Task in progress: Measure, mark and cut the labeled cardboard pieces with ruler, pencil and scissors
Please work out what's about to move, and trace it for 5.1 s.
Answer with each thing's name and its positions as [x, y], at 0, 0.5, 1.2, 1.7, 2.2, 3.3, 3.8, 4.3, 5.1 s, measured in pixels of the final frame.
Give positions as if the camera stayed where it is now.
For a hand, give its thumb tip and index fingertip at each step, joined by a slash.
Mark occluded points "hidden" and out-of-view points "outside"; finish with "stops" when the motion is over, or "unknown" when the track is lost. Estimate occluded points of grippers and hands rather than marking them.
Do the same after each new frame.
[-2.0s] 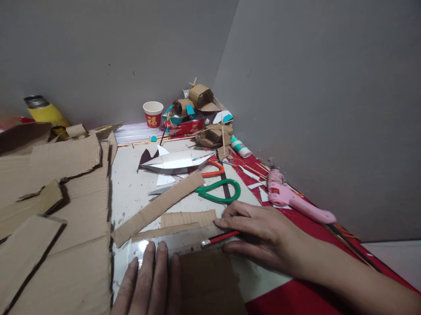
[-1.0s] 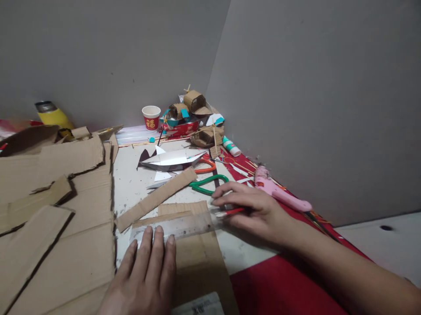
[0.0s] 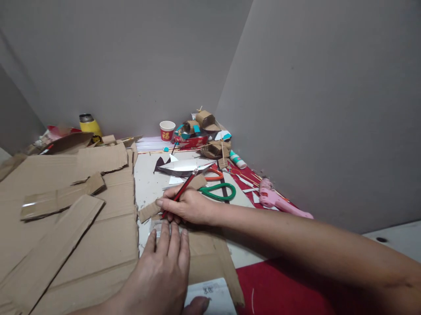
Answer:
clear plastic ruler: [180, 227] [187, 226] [192, 224] [192, 223] [192, 223] [202, 206] [204, 193] hidden hidden
red pencil: [180, 192] [175, 187] [192, 184] [204, 184] [214, 187] [263, 236] [224, 199] [272, 195] [160, 220]
cardboard piece with white shipping label: [197, 273] [197, 272] [198, 272] [198, 270] [197, 271] [191, 303] [198, 297] outside [4, 199]
left hand: [209, 296]/[186, 234] [204, 295]/[187, 234] [206, 292]/[187, 234] [206, 292]/[186, 234] [203, 293]/[186, 235] [148, 239]/[143, 212] [172, 253]/[154, 215] [137, 255]/[143, 231] [82, 206]/[96, 201]
right hand: [157, 202]/[165, 213] [156, 202]/[166, 211] [176, 200]/[190, 209] [186, 200]/[201, 210] [194, 199]/[208, 210] [232, 218]/[226, 203] [206, 185]/[203, 177] [217, 196]/[193, 209] [85, 245]/[103, 214]

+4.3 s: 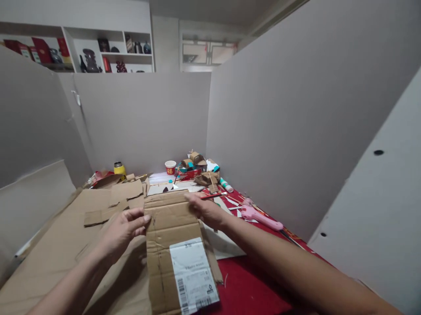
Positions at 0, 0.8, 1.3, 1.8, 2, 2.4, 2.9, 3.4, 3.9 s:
red pencil: [212, 196] [163, 210] [148, 229] stops
cardboard piece with white shipping label: [176, 247] [112, 195] [101, 198] [107, 197] [107, 197] [111, 196] [103, 195] [117, 193] [98, 199]
scissors with green and orange handles: [202, 201] [202, 201] [202, 201] [202, 201] [202, 201] [200, 207] [217, 199] [192, 197] [186, 193]
left hand: [153, 216]/[155, 214] [131, 203]/[135, 203] [122, 207]/[125, 208] [126, 213]/[126, 213] [128, 211]/[126, 213] [129, 212]/[127, 213] [124, 208]/[120, 212] [134, 206]/[136, 207] [148, 204]/[149, 205]
right hand: [184, 194]/[180, 207] [135, 213]/[138, 208] [153, 238]/[134, 226] [185, 287]/[171, 284] [203, 209]/[192, 204] [201, 209]/[199, 204] [230, 206]/[228, 201] [172, 203]/[180, 208] [163, 206]/[173, 213]

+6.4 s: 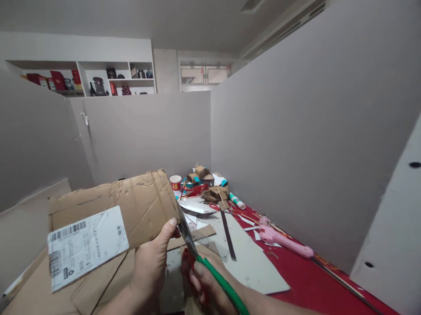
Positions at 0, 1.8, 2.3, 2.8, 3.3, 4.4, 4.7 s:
cardboard piece with white shipping label: [115, 221] [118, 228] [118, 228] [136, 220] [135, 247] [125, 264] [125, 265]
scissors with green and orange handles: [193, 249] hidden [192, 248] [197, 237] [190, 247] [184, 257] [184, 258]
left hand: [171, 220]/[174, 231] [172, 219]/[176, 240] [175, 219]/[178, 234] [196, 234]/[198, 251] [158, 211]/[146, 197] [153, 223]/[145, 214] [153, 224]/[147, 214]

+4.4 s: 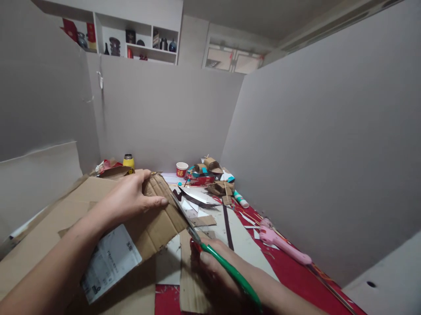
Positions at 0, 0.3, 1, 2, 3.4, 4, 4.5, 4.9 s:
cardboard piece with white shipping label: [135, 234] [133, 235] [132, 235] [135, 239] [143, 242] [142, 239] [147, 247] [148, 245]
scissors with green and orange handles: [196, 239] [194, 240] [194, 242] [197, 241] [204, 242] [200, 243] [203, 247] [207, 250]
left hand: [167, 200]/[158, 190] [166, 202]/[159, 190] [167, 203]/[158, 190] [170, 204]/[163, 190] [172, 200]/[164, 200] [170, 191]/[160, 200] [175, 197]/[171, 207] [175, 198]/[171, 205]
right hand: [200, 252]/[198, 266] [196, 251]/[195, 268] [196, 253]/[201, 274] [201, 254]/[199, 272] [208, 251]/[207, 272] [203, 256]/[209, 272] unknown

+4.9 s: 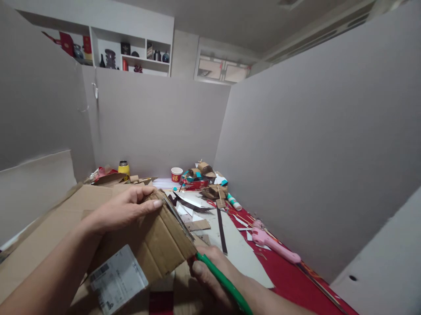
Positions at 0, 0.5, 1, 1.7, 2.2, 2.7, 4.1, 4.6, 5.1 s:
cardboard piece with white shipping label: [139, 249] [140, 249] [140, 254] [190, 182] [151, 166] [125, 158] [193, 184] [177, 192] [152, 170]
scissors with green and orange handles: [197, 252] [196, 252] [199, 253] [231, 218] [212, 223] [201, 232] [255, 207] [229, 214] [229, 217]
left hand: [165, 202]/[162, 210] [166, 202]/[152, 213] [168, 207]/[159, 220] [194, 210]/[189, 238] [167, 187]/[162, 187] [137, 169]/[134, 168] [198, 225]/[199, 210] [202, 229]/[194, 220] [178, 206]/[175, 206]
right hand: [195, 264]/[195, 279] [192, 262]/[198, 278] [191, 258]/[191, 276] [222, 211]/[213, 234] [208, 231]/[203, 246] [206, 247]/[191, 249] [225, 217]/[217, 215] [210, 242]/[205, 248] [217, 228]/[203, 236]

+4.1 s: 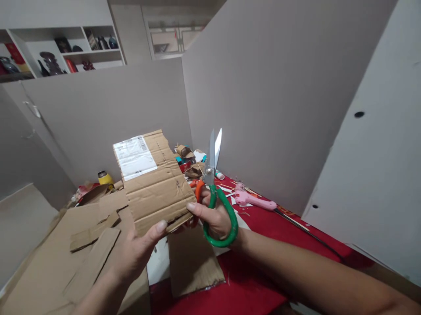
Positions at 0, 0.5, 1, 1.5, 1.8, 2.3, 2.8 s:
cardboard piece with white shipping label: [153, 182] [138, 196] [110, 183] [83, 184] [65, 184] [27, 150] [35, 168]
scissors with green and orange handles: [212, 185] [191, 199] [192, 202] [169, 251] [167, 246] [167, 247] hidden
left hand: [162, 221]/[169, 203] [167, 224]/[166, 214] [143, 209]/[147, 207] unknown
right hand: [184, 204]/[184, 202] [173, 234]/[178, 237] [178, 219]/[176, 226] [171, 263]/[171, 293] [171, 251]/[171, 286] [174, 247]/[171, 296] unknown

